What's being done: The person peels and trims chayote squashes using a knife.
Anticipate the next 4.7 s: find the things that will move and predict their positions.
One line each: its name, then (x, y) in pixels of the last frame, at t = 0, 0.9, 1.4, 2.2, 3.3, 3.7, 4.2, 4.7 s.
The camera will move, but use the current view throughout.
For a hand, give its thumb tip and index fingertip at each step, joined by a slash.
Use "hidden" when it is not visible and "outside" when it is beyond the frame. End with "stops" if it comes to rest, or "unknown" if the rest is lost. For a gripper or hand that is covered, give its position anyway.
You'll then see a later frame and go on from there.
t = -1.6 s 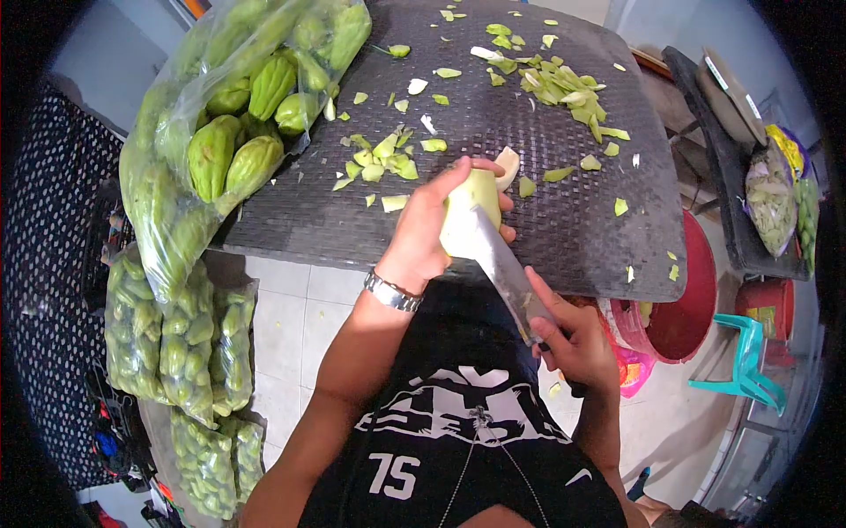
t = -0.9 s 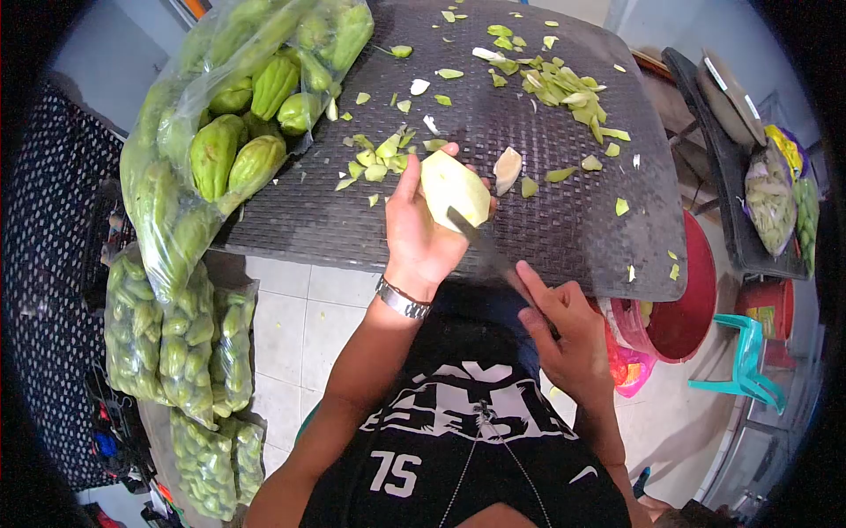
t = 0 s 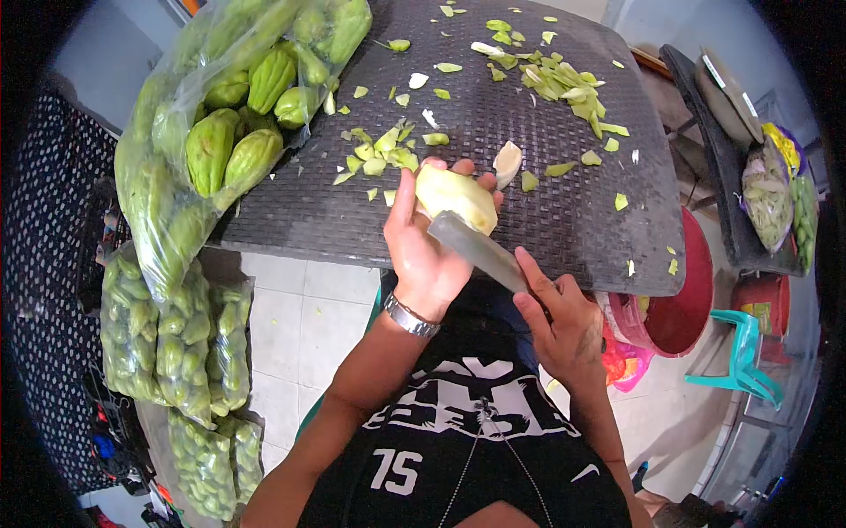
large kitchen knife with black handle: (492, 259) (479, 254) (550, 227) (555, 235) (553, 219) (554, 218) (565, 231) (558, 200)
pale peeled chayote piece: (456, 199) (452, 210) (411, 197) hidden hidden hidden hidden hidden
green chayote squash: (271, 79) (271, 79) (271, 79) (271, 79) (283, 63) (294, 58) (336, 64) (487, 222)
left hand: (401, 175)/(439, 162) (397, 182)/(450, 184) (382, 169)/(401, 165) (644, 170)/(635, 164) (293, 87)/(265, 67) (301, 75)/(271, 58) (346, 40)/(302, 23) (488, 274)/(467, 210)
right hand: (519, 298)/(522, 252) (504, 295)/(514, 247) (561, 262)/(580, 230) (557, 255)/(579, 236) (559, 255)/(577, 239) (563, 256)/(577, 240) (577, 244)/(548, 244) (523, 210)/(509, 226)

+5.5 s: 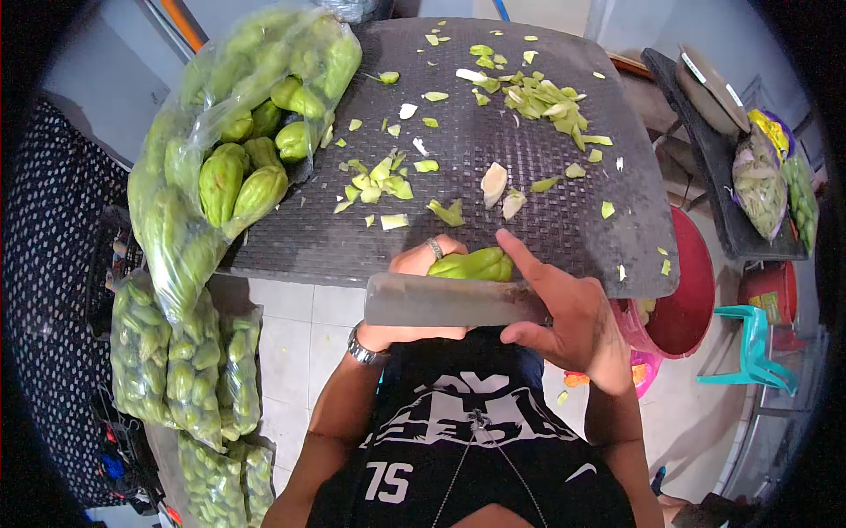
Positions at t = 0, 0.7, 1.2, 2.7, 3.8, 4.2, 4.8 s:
large kitchen knife with black handle: (476, 302) (532, 213) (503, 191) (465, 273) (449, 259) (509, 187) (449, 278)
green chayote squash: (473, 267) (478, 253) (391, 236) (460, 244) (466, 252) (441, 239) (438, 243)
left hand: (476, 330)/(461, 261) (498, 294)/(478, 242) (336, 220)/(409, 208) (470, 285)/(457, 232) (479, 290)/(460, 224) (465, 285)/(439, 218) (451, 258)/(450, 228)
right hand: (495, 343)/(508, 233) (534, 214)/(524, 239) (533, 191)/(545, 222) (472, 312)/(511, 212) (486, 284)/(506, 224) (526, 206)/(549, 202) (464, 302)/(506, 271)

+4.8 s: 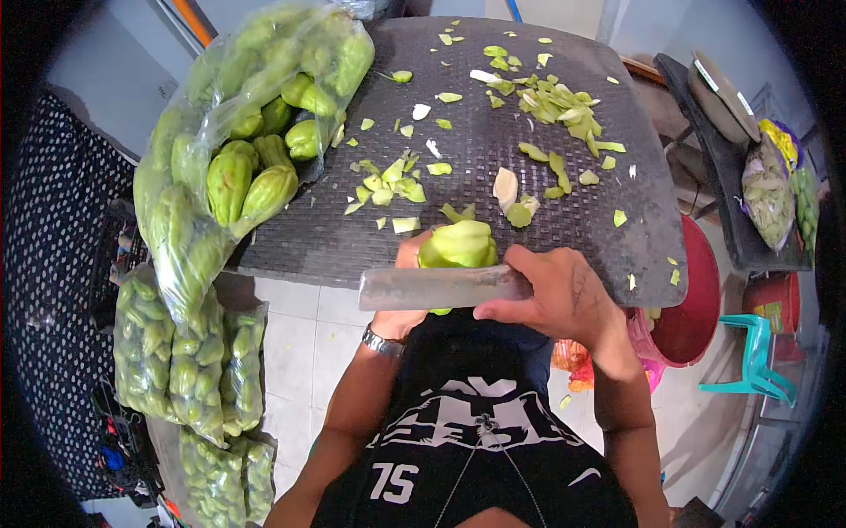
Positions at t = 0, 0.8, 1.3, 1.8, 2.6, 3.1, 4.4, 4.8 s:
large kitchen knife with black handle: (463, 286) (457, 278) (474, 264) (521, 193) (487, 281) (486, 291) (572, 211) (574, 241)
green chayote squash: (456, 253) (466, 247) (468, 276) (446, 238) (483, 248) (500, 248) (464, 248) (454, 243)
left hand: (465, 265)/(463, 235) (426, 210)/(483, 224) (438, 229)/(485, 258) (385, 202)/(459, 200) (443, 223)/(490, 223) (469, 240)/(497, 234) (427, 222)/(475, 225) (430, 220)/(473, 223)
right hand: (478, 311)/(520, 280) (472, 305)/(514, 207) (497, 291)/(510, 220) (546, 216)/(554, 222) (499, 310)/(540, 225) (499, 317)/(546, 219) (584, 203)/(539, 240) (598, 212)/(529, 234)

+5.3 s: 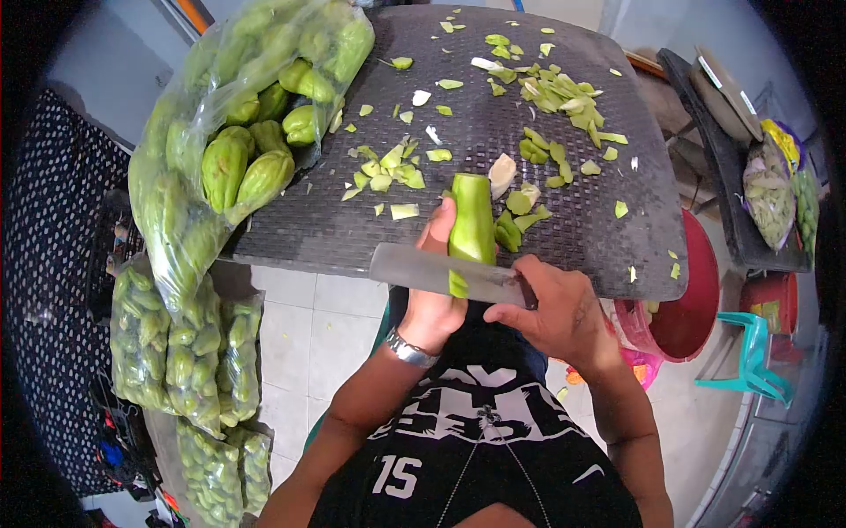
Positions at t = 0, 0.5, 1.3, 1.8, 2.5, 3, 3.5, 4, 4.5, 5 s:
large kitchen knife with black handle: (469, 280) (466, 296) (494, 255) (490, 252) (483, 248) (599, 188) (471, 286) (469, 288) (542, 208) (476, 273)
green chayote squash: (471, 227) (480, 233) (480, 239) (472, 230) (486, 236) (471, 240) (474, 231) (479, 233) (473, 230) (487, 228)
left hand: (437, 202)/(476, 210) (452, 197)/(493, 212) (457, 209)/(500, 216) (449, 200)/(484, 208) (450, 219)/(479, 218) (447, 204)/(491, 215) (442, 202)/(490, 214) (450, 198)/(492, 206) (445, 195)/(483, 201) (462, 198)/(499, 205)
right hand: (483, 317)/(524, 283) (480, 328)/(517, 279) (513, 284)/(542, 258) (565, 211)/(564, 255) (501, 280)/(541, 253) (618, 163)/(583, 215) (485, 321)/(520, 267) (482, 320)/(521, 272) (535, 252)/(550, 262) (493, 304)/(533, 271)

